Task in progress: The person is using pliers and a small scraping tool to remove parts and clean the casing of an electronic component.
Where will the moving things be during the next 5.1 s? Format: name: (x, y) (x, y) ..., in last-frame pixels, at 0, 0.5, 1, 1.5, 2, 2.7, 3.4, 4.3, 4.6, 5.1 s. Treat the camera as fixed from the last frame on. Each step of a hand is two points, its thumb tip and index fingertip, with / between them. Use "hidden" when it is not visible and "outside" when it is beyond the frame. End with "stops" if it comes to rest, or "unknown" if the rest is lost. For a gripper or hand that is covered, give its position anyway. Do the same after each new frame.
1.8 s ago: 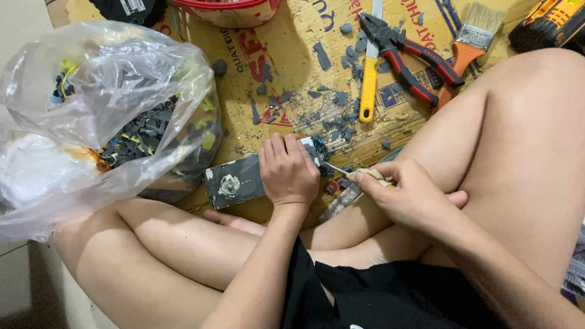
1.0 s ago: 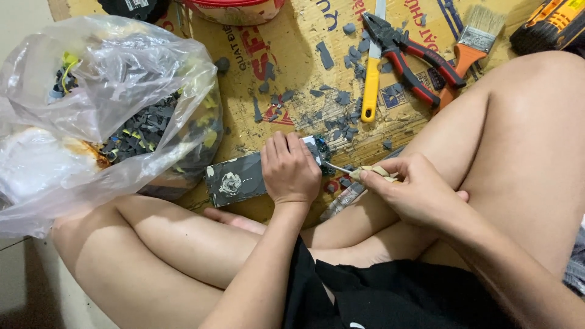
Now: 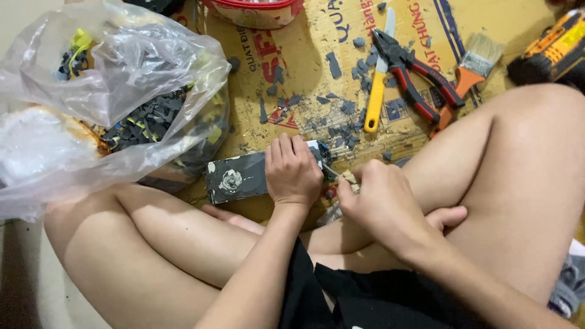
gray rectangular electronic module: (264, 174) (265, 172) (264, 174) (263, 174) (264, 173) (262, 173) (266, 180) (193, 219) stops
screwdriver with cloth-wrapped handle: (350, 181) (340, 189) (370, 173) (356, 193) (360, 192) (354, 196) (365, 196) hidden hidden hidden
left hand: (306, 144)/(299, 145) (304, 146)/(295, 140) (306, 145)/(297, 143) (303, 144)/(297, 143) (305, 143)/(299, 145) (305, 145)/(298, 143) (309, 146)/(302, 147) (226, 167)/(222, 159) (236, 170)/(235, 164) (273, 167)/(269, 160)
right hand: (339, 182)/(357, 197) (338, 208)/(349, 199) (364, 179)/(366, 193) (352, 196)/(350, 203) (359, 198)/(354, 206) (351, 203)/(351, 202) (358, 200)/(365, 219) (212, 285)/(227, 250) (239, 252)/(242, 249) (257, 257)/(268, 236)

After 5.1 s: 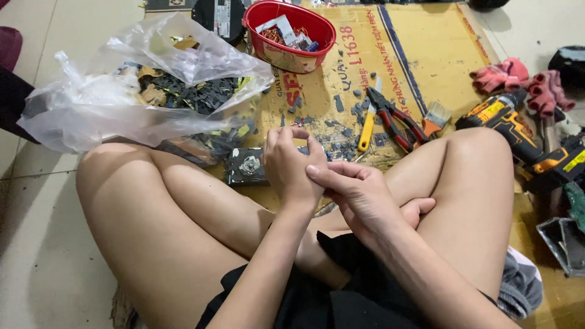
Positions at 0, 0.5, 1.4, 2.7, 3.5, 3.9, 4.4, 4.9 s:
gray rectangular electronic module: (259, 165) (259, 165) (259, 165) (259, 165) (299, 175) (296, 178) (290, 153) (296, 157)
left hand: (311, 142)/(308, 140) (333, 139)/(336, 135) (412, 134)/(422, 135) (397, 144)/(407, 148) (300, 205)/(297, 163) (284, 204)/(288, 165) (299, 141)/(259, 131) (281, 149)/(262, 134)
right hand: (308, 173)/(311, 170) (380, 158)/(362, 169) (409, 192)/(434, 149) (415, 180)/(417, 138) (426, 180)/(434, 149) (423, 174)/(428, 156) (418, 177)/(425, 163) (404, 179)/(402, 179)

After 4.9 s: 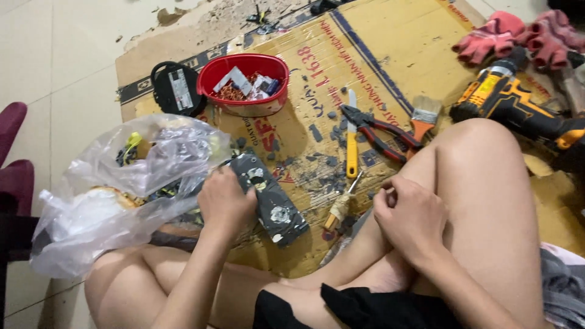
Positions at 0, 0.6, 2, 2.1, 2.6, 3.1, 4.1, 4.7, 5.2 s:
gray rectangular electronic module: (267, 199) (260, 201) (272, 206) (268, 206) (263, 210) stops
screwdriver with cloth-wrapped handle: (341, 207) (335, 210) (356, 203) (349, 204) (343, 209) (347, 206) (343, 211) (323, 216) (315, 200)
left hand: (254, 191)/(231, 181) (246, 213)/(280, 194) (297, 182)/(285, 181) (286, 174)/(285, 180) (284, 178)/(282, 181) (283, 181)/(282, 183) (287, 182)/(283, 184) (286, 177)/(280, 179) (287, 180)/(279, 180)
right hand: (385, 195)/(383, 194) (324, 205)/(346, 207) (345, 206)/(358, 204) (342, 206)/(352, 202) (347, 207)/(351, 229) (339, 208)/(335, 201) (333, 208)/(333, 205) (318, 209)/(319, 205) (309, 202)/(316, 197)

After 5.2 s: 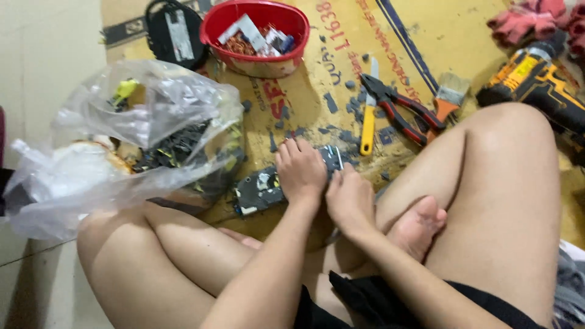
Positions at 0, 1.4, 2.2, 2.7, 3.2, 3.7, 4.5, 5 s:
screwdriver with cloth-wrapped handle: (344, 174) (370, 172) (349, 182) (360, 183) (354, 184) (347, 185) (364, 189) (369, 207)
left hand: (313, 150)/(304, 149) (314, 154)/(308, 154) (317, 151)/(310, 151) (315, 150)/(308, 152) (315, 151)/(308, 152) (316, 149)/(309, 150) (318, 146)/(316, 149) (353, 158)/(342, 144)
right hand: (338, 175)/(342, 171) (365, 163)/(369, 174) (345, 185)/(353, 179) (353, 183)/(353, 179) (343, 168)/(355, 167) (343, 188)/(348, 186) (369, 170)/(359, 178) (374, 191)/(357, 200)

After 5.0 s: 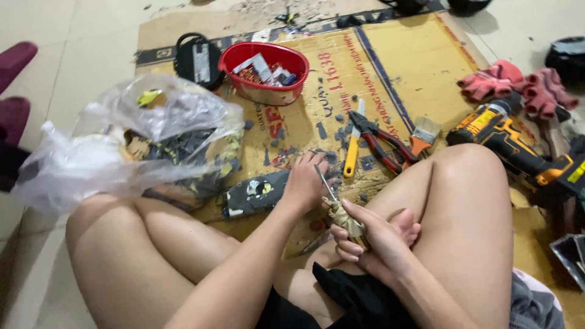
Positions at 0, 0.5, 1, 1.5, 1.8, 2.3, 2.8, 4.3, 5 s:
gray rectangular electronic module: (276, 190) (272, 193) (272, 193) (272, 193) (272, 193) (272, 193) (272, 193) (267, 191) (266, 196)
screwdriver with cloth-wrapped handle: (343, 216) (340, 199) (338, 202) (336, 203) (338, 203) (339, 209) (344, 207) (346, 190) hidden
left hand: (334, 181)/(325, 168) (272, 175)/(271, 174) (164, 134)/(157, 131) (180, 167)/(159, 169) (188, 123)/(182, 132) (210, 54)/(199, 53) (249, 137)/(227, 100) (289, 161)/(289, 167) (293, 164)/(290, 168)
right hand: (347, 201)/(333, 209) (345, 187)/(333, 197) (340, 191)/(317, 194) (337, 191)/(325, 201) (338, 192)/(322, 197) (341, 199)/(330, 207) (342, 193)/(330, 196) (335, 182)/(333, 189) (318, 187)/(327, 192)

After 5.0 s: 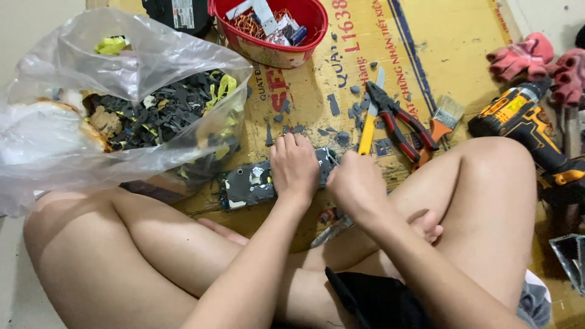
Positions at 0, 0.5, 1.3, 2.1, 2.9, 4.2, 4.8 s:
gray rectangular electronic module: (274, 180) (275, 180) (271, 180) (297, 181) (282, 193) (267, 208) (267, 223)
red and black pliers: (394, 115) (394, 115) (394, 115) (404, 115) (404, 155) (379, 220) (375, 256)
left hand: (305, 140)/(300, 144) (305, 139)/(299, 143) (302, 140)/(297, 142) (329, 203)/(316, 152) (305, 202)/(303, 155) (314, 203)/(303, 160) (317, 212)/(294, 174)
right hand: (338, 173)/(344, 176) (333, 175)/(329, 181) (326, 175)/(335, 166) (404, 145)/(417, 130) (434, 200)/(419, 181) (389, 264)/(376, 241) (414, 285)/(353, 262)

